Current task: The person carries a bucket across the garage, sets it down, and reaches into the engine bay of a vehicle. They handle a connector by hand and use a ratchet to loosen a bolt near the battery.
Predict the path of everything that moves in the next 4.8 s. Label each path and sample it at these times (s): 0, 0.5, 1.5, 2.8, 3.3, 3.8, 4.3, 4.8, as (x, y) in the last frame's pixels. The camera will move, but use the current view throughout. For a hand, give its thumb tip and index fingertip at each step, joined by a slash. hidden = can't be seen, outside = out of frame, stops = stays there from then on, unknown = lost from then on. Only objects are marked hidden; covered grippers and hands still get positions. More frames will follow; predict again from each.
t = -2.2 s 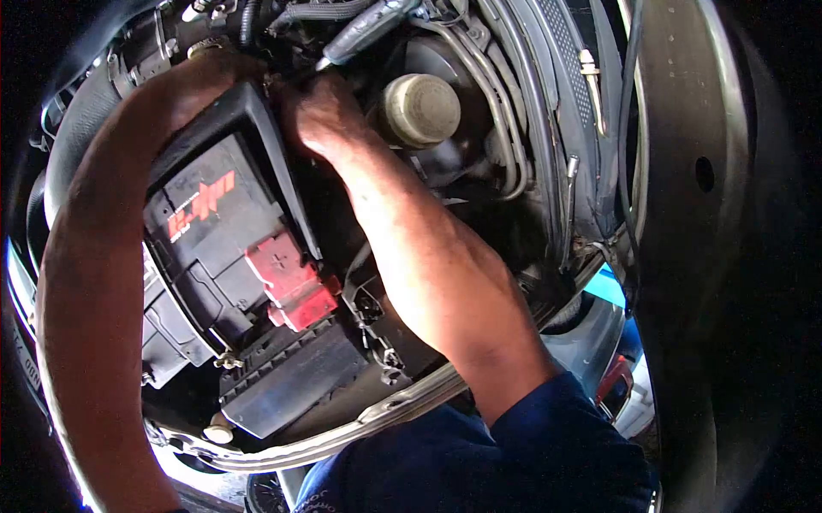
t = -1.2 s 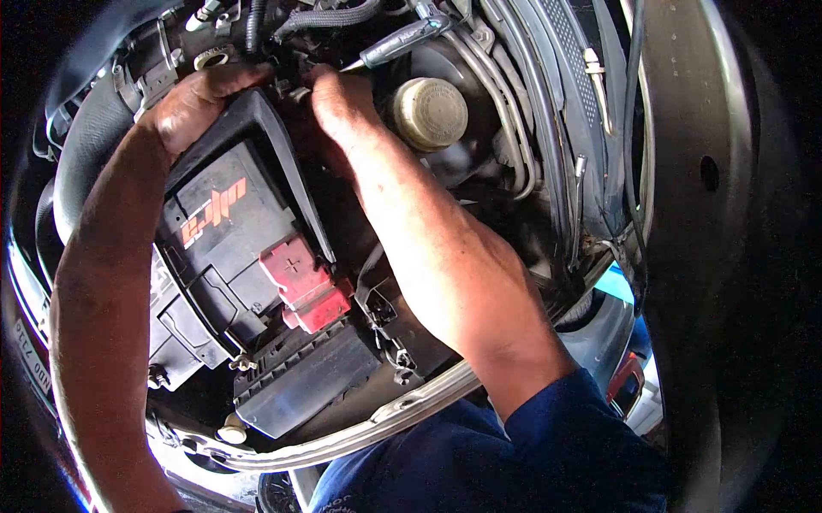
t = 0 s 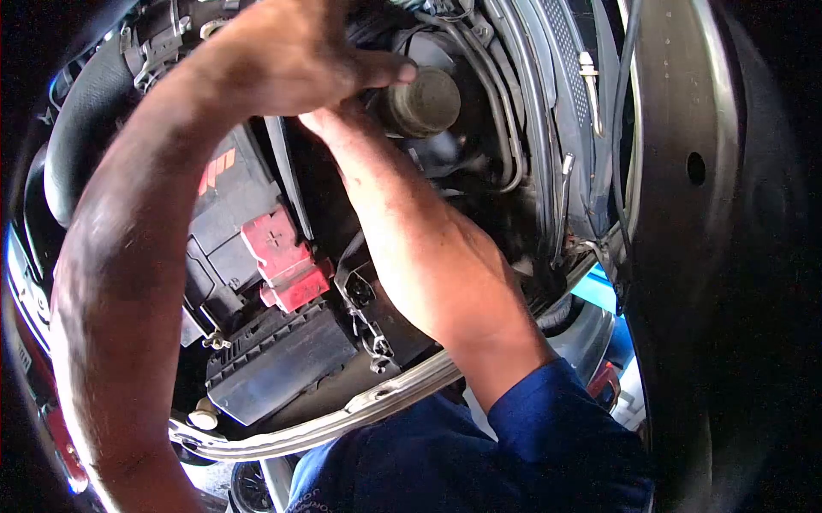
left hand: (398, 65)/(381, 15) (270, 66)/(279, 60) (264, 68)/(282, 63) (262, 45)/(274, 46) (240, 23)/(250, 10) unknown
right hand: (278, 44)/(285, 16) (296, 49)/(302, 51) (287, 74)/(321, 70) (295, 58)/(300, 54) (295, 55)/(307, 47) (297, 62)/(309, 59) (294, 62)/(311, 60) (291, 64)/(304, 66)

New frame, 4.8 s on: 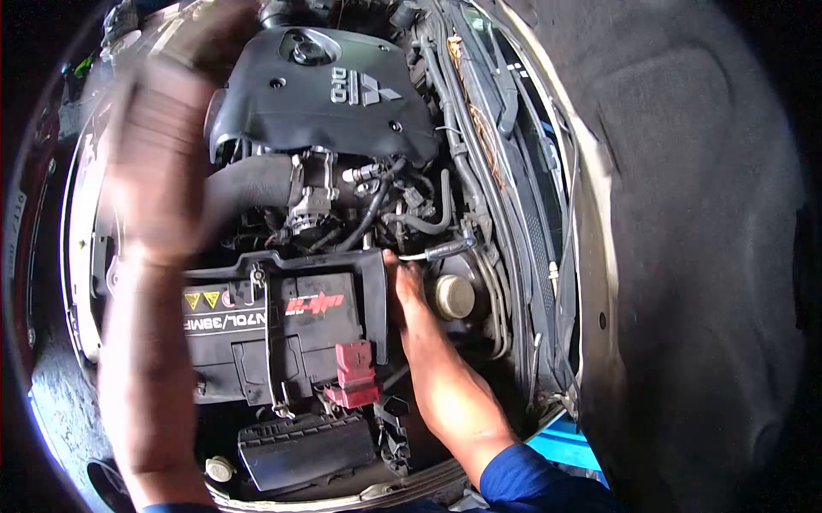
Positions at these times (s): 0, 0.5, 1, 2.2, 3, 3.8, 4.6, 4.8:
ratchet with grey-blue grip: (426, 254) (425, 255) (423, 256) (422, 258) (421, 257) (420, 254) (412, 250) (408, 252)
long dipstick with ring handle: hidden (395, 130) (374, 161) (359, 51) (357, 86) (343, 158) stops
left hand: (236, 96)/(248, 31) (353, 252)/(357, 233) (335, 238)/(342, 202) (344, 133)/(332, 121) (350, 141)/(340, 127) (380, 228)/(384, 227) (378, 237)/(387, 230) (379, 241)/(388, 233)

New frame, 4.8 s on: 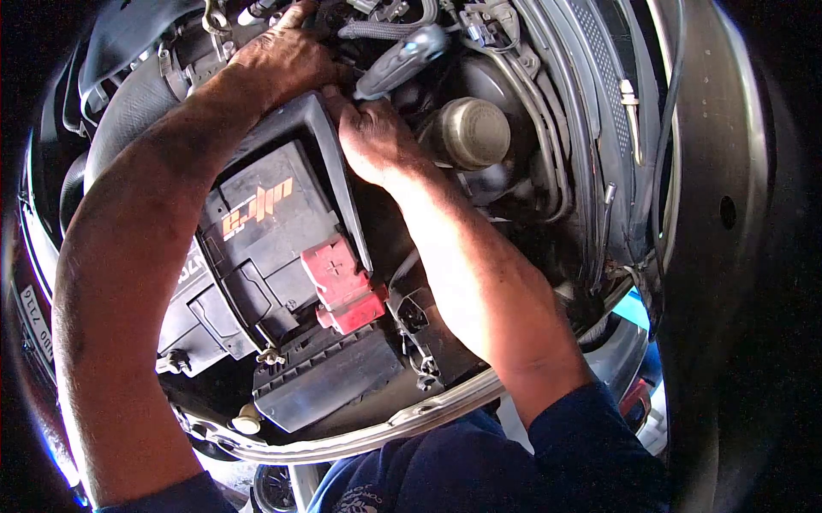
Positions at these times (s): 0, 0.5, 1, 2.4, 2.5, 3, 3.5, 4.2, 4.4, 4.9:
ratchet with grey-blue grip: (379, 80) (370, 79) (387, 74) hidden hidden (386, 64) (330, 29) (339, 19) (390, 65) (294, 13)
left hand: (330, 80)/(344, 64) (319, 77)/(340, 57) (317, 75)/(341, 65) (328, 74)/(361, 50) (332, 70)/(364, 47) (344, 60)/(374, 35) (327, 60)/(352, 37) (327, 70)/(348, 46) (317, 77)/(344, 59) (324, 77)/(349, 56)
right hand: (328, 91)/(339, 109) (325, 85)/(335, 89) (328, 80)/(352, 95) (308, 43)/(316, 57) (304, 27)/(318, 40) outside (292, 7)/outside (301, 3)/outside outside (256, 4)/outside

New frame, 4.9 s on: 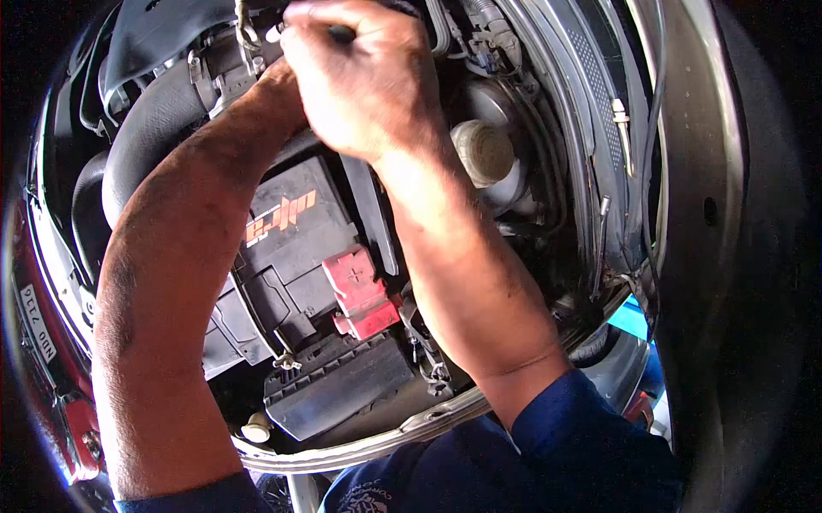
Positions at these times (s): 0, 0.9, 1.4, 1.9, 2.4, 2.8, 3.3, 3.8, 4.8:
ratchet with grey-blue grip: (339, 38) (428, 95) (427, 95) (433, 94) (426, 97) (424, 96) (432, 93) (431, 92) (421, 96)
left hand: (344, 98)/(367, 79) (338, 97)/(356, 93) (342, 72)/(350, 61) (328, 118)/(340, 109) (303, 94)/(345, 79) (304, 98)/(313, 90) (320, 79)/(336, 55) (318, 95)/(335, 93) (405, 95)/(425, 113)
right hand: (308, 26)/(306, 15) (487, 45)/(486, 52) (492, 44)/(483, 55) (491, 45)/(485, 50) (483, 41)/(485, 44) (487, 42)/(486, 44) (494, 41)/(488, 51) (493, 39)/(484, 53) (486, 35)/(491, 43)

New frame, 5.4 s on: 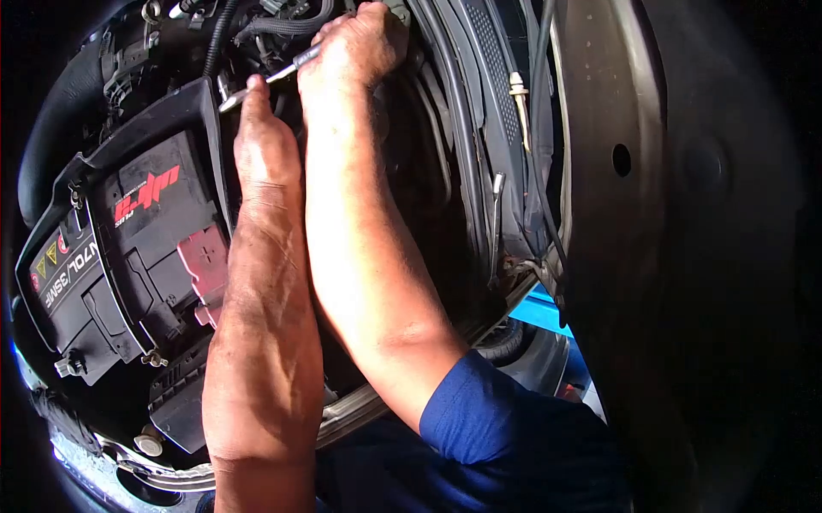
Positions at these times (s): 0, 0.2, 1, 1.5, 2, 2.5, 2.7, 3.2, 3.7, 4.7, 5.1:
ratchet with grey-blue grip: (295, 64) (296, 64) (290, 77) hidden hidden hidden (304, 80) hidden hidden (275, 65) (302, 66)
left hand: (254, 81)/(282, 95) (272, 85)/(293, 117) (258, 101)/(279, 91) (296, 111)/(288, 104) (309, 114)/(297, 106) (302, 118)/(299, 118) (277, 107)/(296, 107) (308, 116)/(304, 116) (320, 126)/(311, 115) (305, 126)/(306, 115) (302, 121)/(305, 110)
right hand: (372, 2)/(379, 10) (368, 6)/(376, 14) (315, 40)/(342, 27) (198, 61)/(222, 30) (203, 71)/(222, 55) (211, 82)/(222, 53) (332, 51)/(349, 41) (240, 60)/(269, 33) (218, 68)/(246, 33) (284, 39)/(317, 14) (330, 37)/(360, 19)

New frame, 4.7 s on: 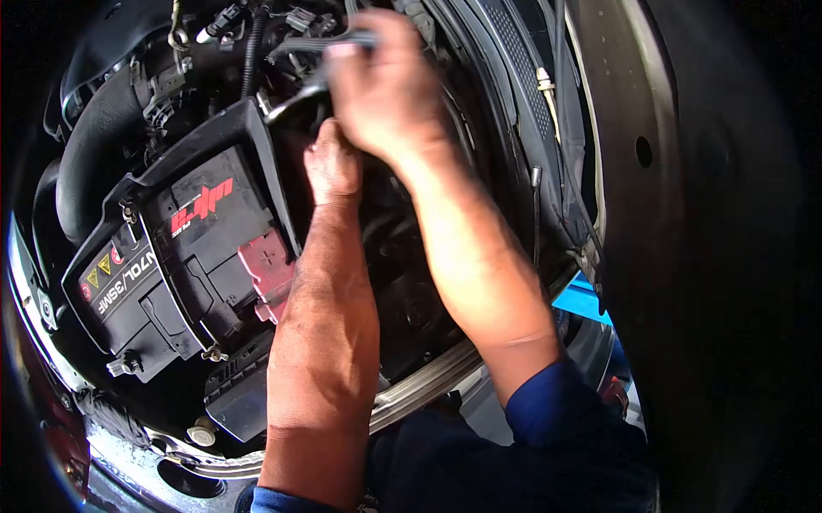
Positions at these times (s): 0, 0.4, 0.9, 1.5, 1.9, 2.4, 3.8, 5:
ratchet with grey-blue grip: (316, 85) (340, 82) (323, 84) (341, 92) (335, 90) (288, 69) (344, 96) (350, 99)
left hand: (347, 134)/(347, 123) (345, 130)/(346, 119) (343, 125)/(342, 114) (336, 121)/(338, 118) (342, 125)/(337, 120) (350, 138)/(343, 124) (317, 117)/(332, 114) (219, 73)/(241, 62)
right hand: (320, 61)/(347, 34) (362, 54)/(387, 33) (350, 63)/(373, 39) (369, 62)/(388, 53) (362, 66)/(384, 51) (295, 80)/(324, 44) (369, 72)/(390, 60) (379, 69)/(398, 60)

